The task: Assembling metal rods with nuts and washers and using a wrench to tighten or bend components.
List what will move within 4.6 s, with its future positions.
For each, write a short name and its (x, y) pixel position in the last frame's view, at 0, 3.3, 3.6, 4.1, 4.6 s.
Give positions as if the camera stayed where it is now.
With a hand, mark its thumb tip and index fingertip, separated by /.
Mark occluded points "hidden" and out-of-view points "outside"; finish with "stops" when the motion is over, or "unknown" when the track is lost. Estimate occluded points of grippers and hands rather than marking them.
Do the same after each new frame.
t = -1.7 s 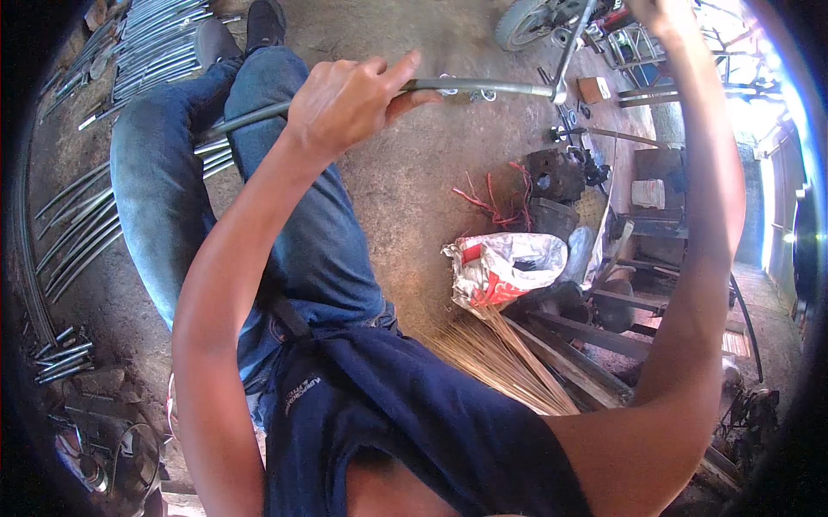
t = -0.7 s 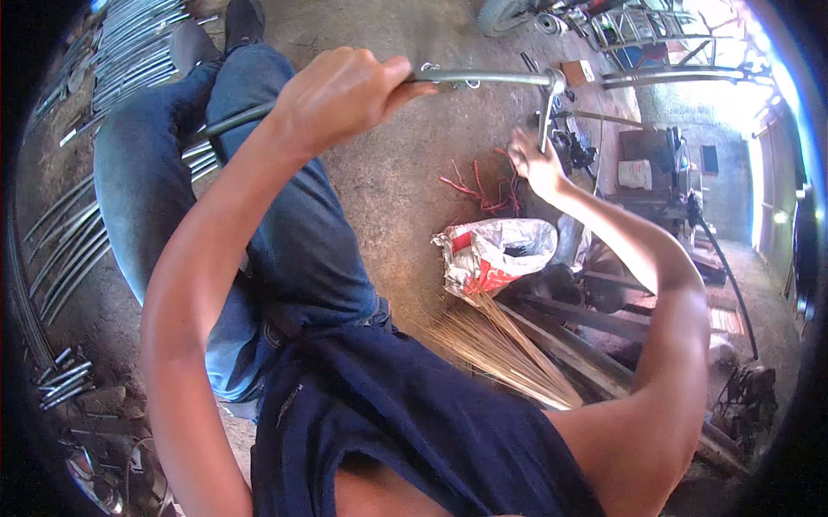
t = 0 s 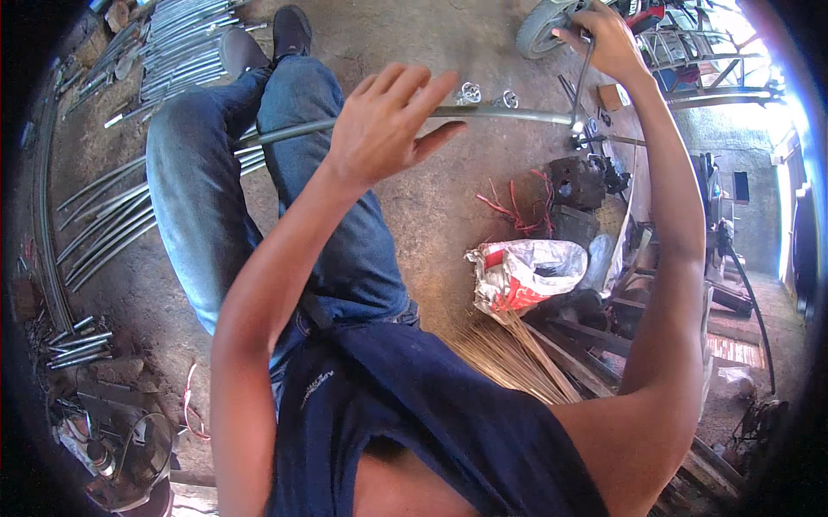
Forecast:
long threaded metal rod with nut: (420, 112) (404, 128) (414, 123) (417, 117) (402, 114)
silver combination wrench: (583, 75) (608, 86) (624, 92) (593, 177) (529, 92)
grey work glove: hidden (300, 125) (289, 122) (283, 120) (263, 124)
left hand: (456, 126)/(449, 81) (297, 150)/(291, 112) (290, 141)/(296, 92) (287, 136)/(292, 101) (269, 140)/(276, 108)
right hand: (562, 35)/(583, 32) (644, 45)/(639, 19) (693, 89)/(687, 78) (603, 238)/(595, 237) (500, 93)/(500, 80)

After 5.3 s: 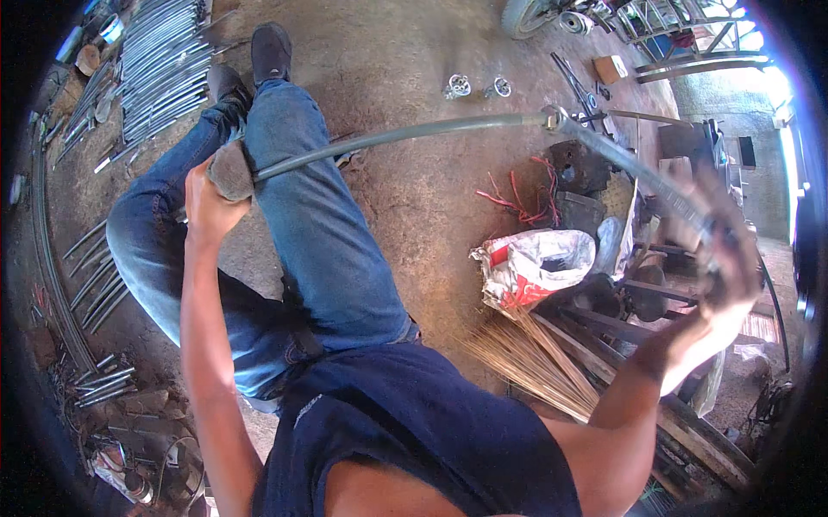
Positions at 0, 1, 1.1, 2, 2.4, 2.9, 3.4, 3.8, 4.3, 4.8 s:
long threaded metal rod with nut: (386, 136) (380, 156) (383, 150) (390, 144) (381, 168) (384, 170) (387, 163) (384, 163) (384, 158) (376, 148)
silver combination wrench: (643, 174) (432, 204) (455, 196) (528, 194) (523, 210) (526, 205) (526, 203) (526, 203) (520, 199) (512, 194)
grey work glove: (232, 172) (229, 188) (230, 181) (239, 175) (230, 190) (232, 187) (237, 184) stops
left hand: (243, 186)/(239, 153) (252, 191)/(243, 153) (250, 189)/(241, 152) (260, 181)/(246, 148) (255, 192)/(240, 159) (257, 193)/(244, 161) (259, 191)/(249, 161) (252, 192)/(246, 159) (256, 189)/(251, 154) (250, 185)/(248, 156)
right hand: (727, 233)/(713, 164) (429, 219)/(420, 224) (453, 211)/(439, 212) (522, 225)/(504, 206) (520, 242)/(502, 222) (513, 239)/(515, 212) (509, 235)/(522, 206) (506, 236)/(521, 207) (505, 243)/(510, 214) (497, 228)/(500, 205)

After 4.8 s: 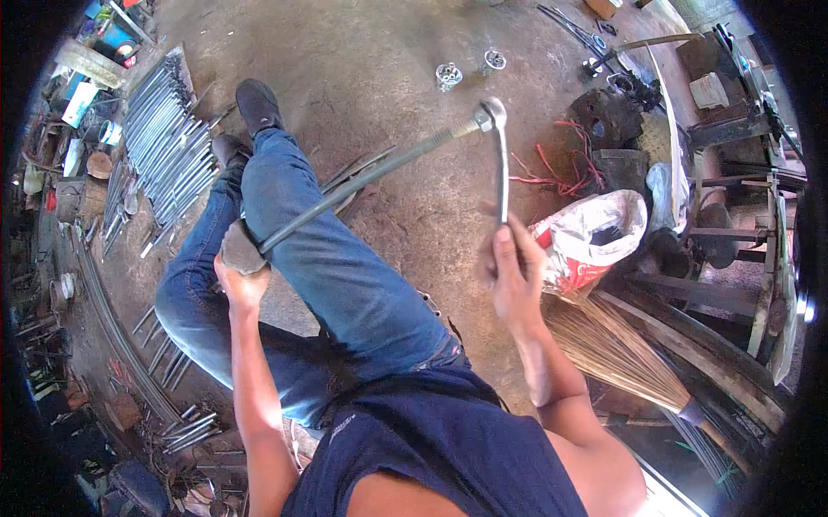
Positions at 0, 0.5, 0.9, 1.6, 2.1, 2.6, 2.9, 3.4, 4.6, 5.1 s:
long threaded metal rod with nut: (362, 178) (368, 182) (367, 183) (361, 192) (358, 190) (359, 189) (359, 189) (357, 188) (354, 179) (345, 179)
silver combination wrench: (503, 187) (529, 187) (512, 189) (516, 195) (523, 189) (555, 186) (535, 187) (533, 167) (497, 87) (486, 36)
grey work glove: (242, 248) (246, 248) (245, 247) (233, 267) stops
left hand: (260, 248)/(248, 224) (262, 249)/(251, 228) (262, 251)/(252, 231) (271, 272)/(232, 224) (478, 151)/(459, 134) (487, 146)/(456, 136) (488, 146)/(456, 139) (487, 142)/(457, 138) (482, 140)/(457, 141) (468, 126)/(448, 121)
right hand: (495, 232)/(496, 203) (536, 226)/(534, 196) (523, 221)/(521, 189) (523, 226)/(522, 213) (530, 222)/(527, 214) (561, 214)/(556, 212) (545, 211)/(540, 202) (525, 186)/(534, 187) (484, 90)/(473, 90) outside

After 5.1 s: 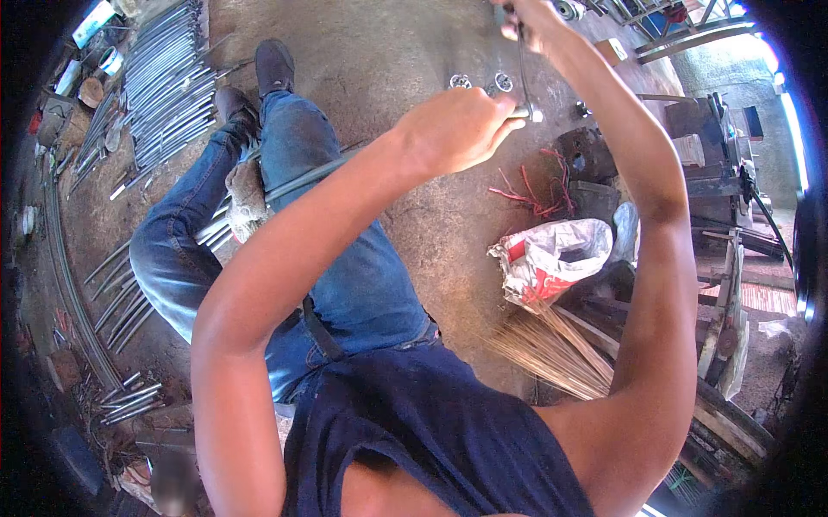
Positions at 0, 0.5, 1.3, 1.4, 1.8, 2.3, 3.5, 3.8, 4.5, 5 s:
long threaded metal rod with nut: (375, 149) (395, 148) (369, 143) (369, 146) (362, 154) (359, 164) (357, 173) (343, 168) (248, 140) (262, 163)
silver combination wrench: (523, 62) (555, 59) (616, 164) (608, 173) (591, 187) (539, 150) (570, 69) (636, 134) (540, 205) (466, 241)
left hand: (516, 128)/(495, 120) (526, 131)/(501, 120) (521, 113)/(492, 103) (523, 116)/(495, 105) (524, 123)/(488, 120) (517, 128)/(490, 124) (514, 148)/(498, 132) (507, 139)/(483, 130) (494, 31)/(468, 22) (508, 86)/(488, 68)
right hand: outside/(493, 4) outside (711, 208)/(703, 137) (686, 211)/(679, 158) (610, 209)/(580, 207) (521, 163)/(527, 190) outside (671, 56)/(656, 41) (533, 145)/(527, 137) (468, 203)/(465, 198)

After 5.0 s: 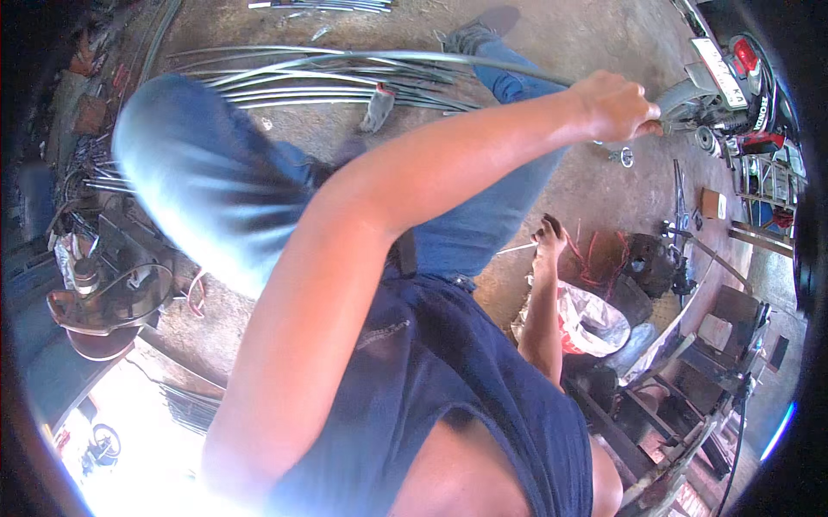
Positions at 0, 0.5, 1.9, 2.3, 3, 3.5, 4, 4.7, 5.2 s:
long threaded metal rod with nut: (427, 56) (456, 47) (474, 86) (481, 56) (470, 100) (457, 94) (465, 96) (462, 102) (483, 94)
silver combination wrench: (524, 246) hidden (515, 195) (515, 195) (515, 195) (515, 195) (515, 195) hidden hidden
blue-handled pliers: hidden hidden (468, 133) (495, 130) (495, 153) (497, 158) (499, 152) (513, 153) (513, 130)
left hand: (654, 134)/(644, 115) (640, 102)/(632, 91) (563, 119)/(564, 112) (564, 97)/(567, 92) (535, 135)/(539, 127) (515, 115)/(511, 109) (513, 115)/(509, 107) (512, 122)/(510, 116) (520, 115)/(525, 98)
right hand: (543, 219)/(543, 213) (556, 260)/(560, 256) (441, 128)/(442, 116) (484, 133)/(491, 133) (489, 169)/(503, 161) (487, 175)/(497, 170) (486, 157)/(496, 168) (510, 160)/(501, 163) (512, 137)/(506, 140)

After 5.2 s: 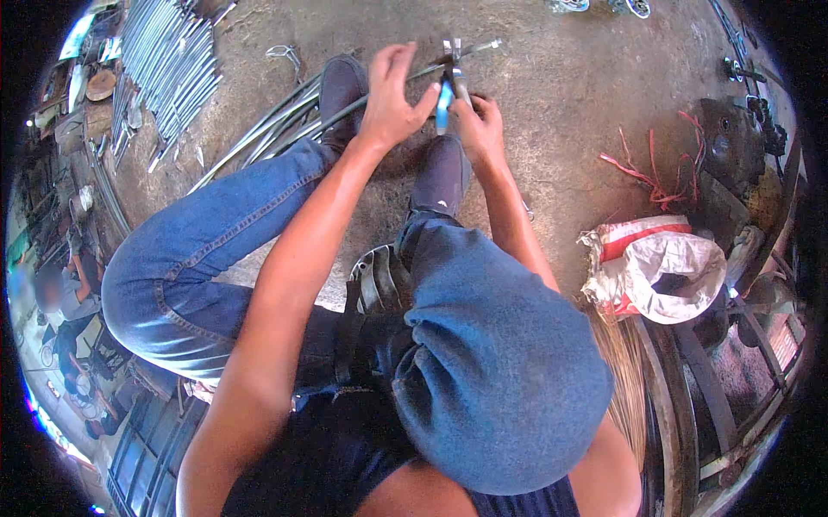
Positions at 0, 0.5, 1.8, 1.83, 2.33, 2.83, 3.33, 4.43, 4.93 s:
long threaded metal rod with nut: (354, 105) (356, 96) (353, 100) (355, 100) (356, 95) (347, 96) (359, 103) (371, 121) (371, 120)
silver combination wrench: hidden hidden (524, 122) (525, 121) (526, 114) (494, 118) (536, 133) (523, 122) (515, 120)
blue-handled pliers: (450, 85) (451, 67) (454, 101) (457, 101) (457, 101) (437, 104) (452, 112) (450, 139) (454, 138)
left hand: (430, 76)/(416, 48) (469, 77)/(479, 88) (458, 76)/(461, 84) (459, 77)/(463, 84) (461, 77)/(462, 87) (448, 82)/(448, 91) (446, 93)/(447, 102) (463, 131)/(465, 134) (466, 128)/(469, 134)
right hand: (452, 102)/(453, 103) (448, 104)/(463, 91) (526, 135)/(516, 143) (528, 129)/(517, 138) (524, 117)/(512, 118) (514, 135)/(506, 105) (543, 140)/(536, 131) (530, 135)/(515, 151) (514, 137)/(504, 155)

